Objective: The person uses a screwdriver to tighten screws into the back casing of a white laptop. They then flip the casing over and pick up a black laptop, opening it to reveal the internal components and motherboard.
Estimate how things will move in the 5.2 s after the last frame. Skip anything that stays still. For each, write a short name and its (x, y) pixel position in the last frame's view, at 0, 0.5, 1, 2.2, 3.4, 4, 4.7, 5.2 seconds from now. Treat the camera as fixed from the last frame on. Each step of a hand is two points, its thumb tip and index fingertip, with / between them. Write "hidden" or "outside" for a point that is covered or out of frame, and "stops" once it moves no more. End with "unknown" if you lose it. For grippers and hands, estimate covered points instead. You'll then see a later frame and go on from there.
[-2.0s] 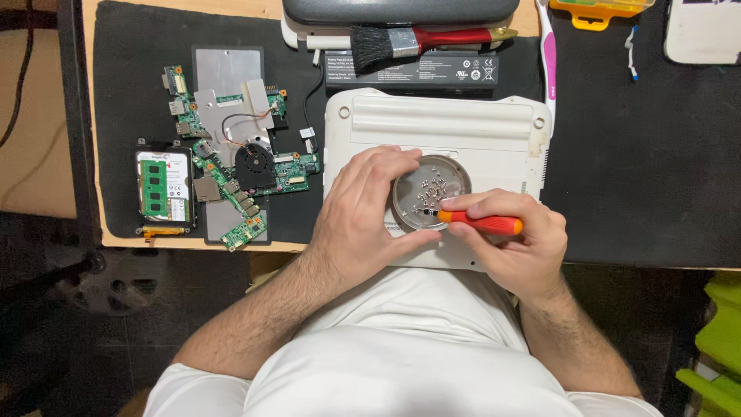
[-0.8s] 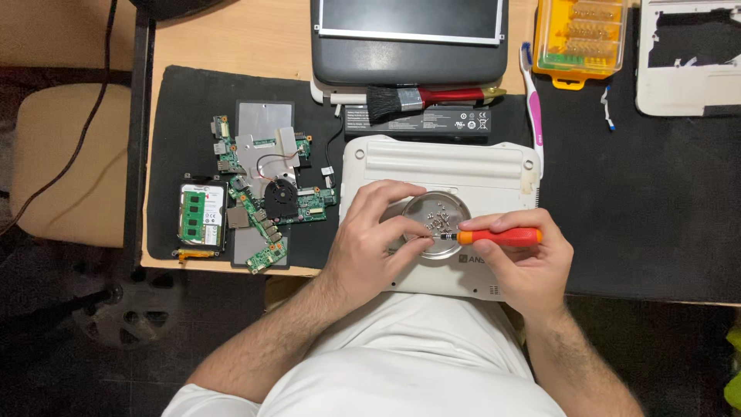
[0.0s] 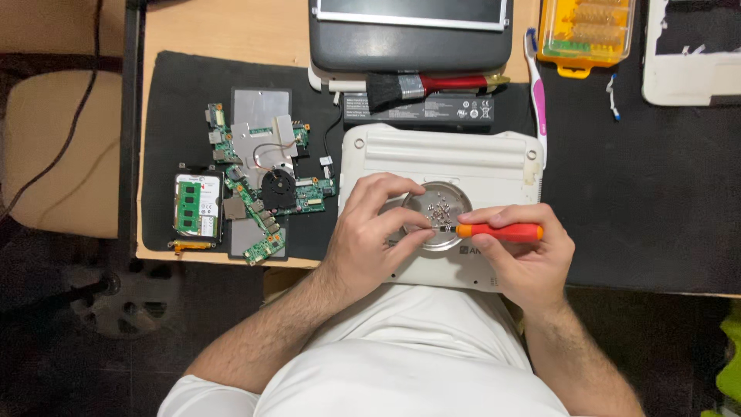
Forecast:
red and orange screwdriver: (492, 231) (494, 233) (494, 232) (540, 251) (544, 283) (536, 301) (523, 301) (523, 298)
round metal dish of screws: (437, 215) (436, 216) (437, 215) (436, 202) stops
left hand: (432, 225)/(426, 223) (435, 229)/(431, 219) (427, 225)/(425, 224) (439, 237)/(431, 173) (458, 287)/(459, 284) stops
right hand: (470, 233)/(491, 225) (472, 235)/(493, 227) (474, 235)/(494, 226) (545, 257)/(549, 243) (515, 289)/(530, 266) (500, 297)/(524, 290) (491, 293)/(512, 291) (495, 291)/(514, 290)

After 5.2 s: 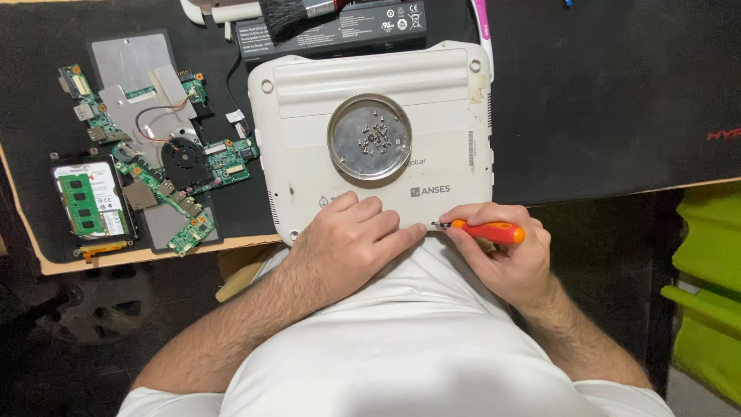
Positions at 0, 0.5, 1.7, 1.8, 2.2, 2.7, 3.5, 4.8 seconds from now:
red and orange screwdriver: (482, 231) (486, 222) (448, 226) (445, 230) (447, 231) (448, 231) (442, 231) hidden
right hand: (453, 228)/(472, 224) (451, 221)/(470, 216) (445, 244)/(451, 235) (468, 251)/(446, 237) (477, 248)/(467, 252) (437, 256)/(488, 255) (436, 246)/(469, 247) (481, 237)/(468, 239)

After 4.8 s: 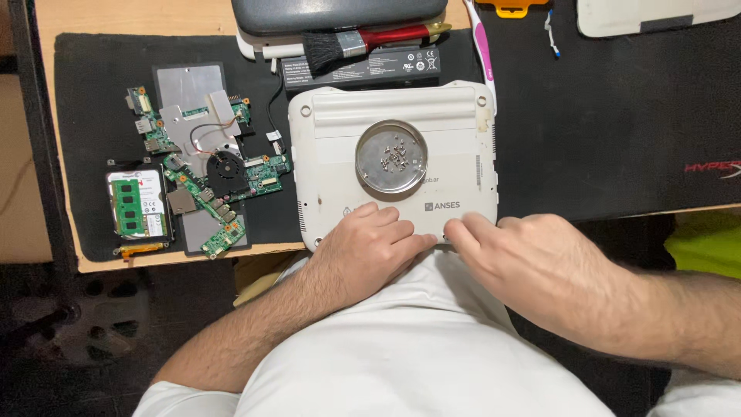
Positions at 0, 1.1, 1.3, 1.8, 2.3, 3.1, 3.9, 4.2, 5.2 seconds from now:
red and orange screwdriver: hidden hidden (448, 242) (456, 242) hidden hidden hidden hidden (467, 165)
left hand: (427, 244)/(426, 242) (429, 245)/(426, 243) (426, 243)/(427, 242) (425, 243)/(427, 241) (427, 244)/(425, 243) (429, 243)/(420, 245) (425, 242)/(427, 241) (423, 238)/(422, 243) (404, 184)/(374, 132)
right hand: (489, 249)/(477, 250) (481, 254)/(475, 255) (488, 249)/(485, 266) (451, 262)/(488, 259) (485, 255)/(473, 253) (482, 254)/(472, 254) (480, 251)/(476, 257) (481, 239)/(475, 263) (454, 158)/(460, 158)

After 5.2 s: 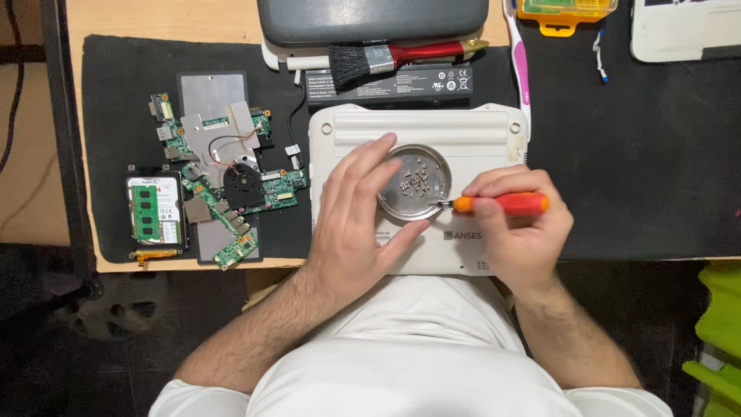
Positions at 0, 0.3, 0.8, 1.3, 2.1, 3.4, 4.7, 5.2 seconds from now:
red and orange screwdriver: (496, 204) (481, 199) (490, 203) (485, 211) (486, 214) (424, 281) (398, 290) (403, 299)
left hand: (425, 216)/(397, 162) (421, 214)/(398, 157) (417, 211)/(408, 185) (413, 209)/(405, 206) (412, 210)/(405, 206) (383, 280)/(372, 241) (385, 275)/(375, 241) (389, 315)/(401, 292)
right hand: (481, 196)/(488, 194) (464, 190)/(477, 189) (483, 201)/(494, 191) (478, 208)/(489, 202) (473, 210)/(489, 204) (396, 285)/(404, 271) (369, 288)/(378, 278) (382, 314)/(396, 276)

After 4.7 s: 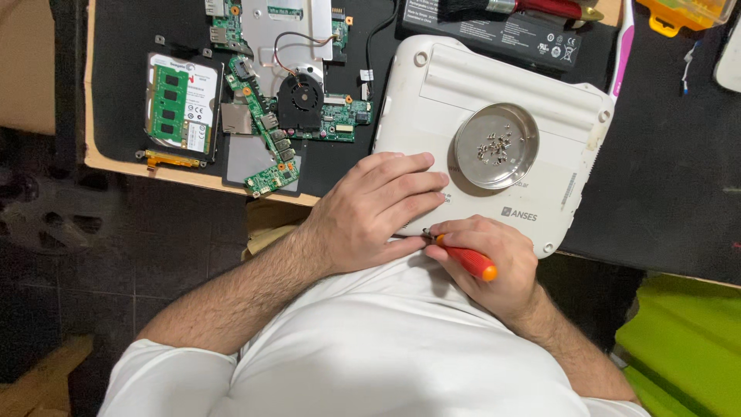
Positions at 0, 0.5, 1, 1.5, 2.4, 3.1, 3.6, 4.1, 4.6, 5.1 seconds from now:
red and orange screwdriver: (463, 255) (466, 265) (457, 267) (460, 264) (454, 271) stops
left hand: (441, 237)/(444, 199) (475, 279)/(494, 258) (459, 246)/(460, 236) (448, 254)/(467, 208) (451, 265)/(471, 200) (447, 261)/(469, 197) (436, 249)/(469, 195) (443, 254)/(478, 205) (441, 258)/(486, 214) (451, 260)/(489, 214)
right hand: (427, 247)/(442, 239) (420, 276)/(442, 240) (443, 297)/(472, 278) (449, 291)/(469, 265) (458, 298)/(455, 281) (463, 295)/(456, 282) (448, 295)/(474, 275) (447, 300)/(469, 283) (472, 306)/(463, 296) (467, 299)/(466, 294)

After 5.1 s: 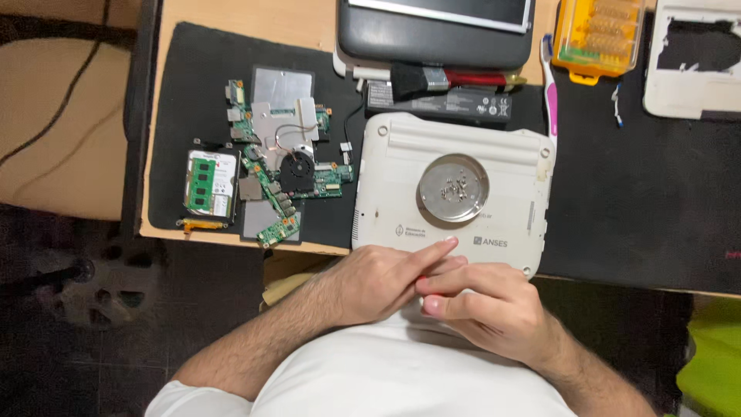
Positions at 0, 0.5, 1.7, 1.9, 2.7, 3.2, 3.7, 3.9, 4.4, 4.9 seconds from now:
left hand: (428, 286)/(449, 241) (410, 277)/(403, 240) (407, 271)/(403, 238) (409, 270)/(406, 241) (410, 264)/(414, 261) (419, 271)/(428, 265) (411, 276)/(415, 264) (416, 269)/(421, 250) (421, 273)/(420, 244) (419, 266)/(421, 245)
right hand: (431, 311)/(429, 306) (432, 301)/(435, 287) (434, 297)/(445, 289) (435, 297)/(450, 288) (425, 300)/(433, 292) (422, 304)/(428, 295) (415, 306)/(413, 287) (422, 301)/(421, 289) (428, 297)/(447, 290) (430, 300)/(432, 292)

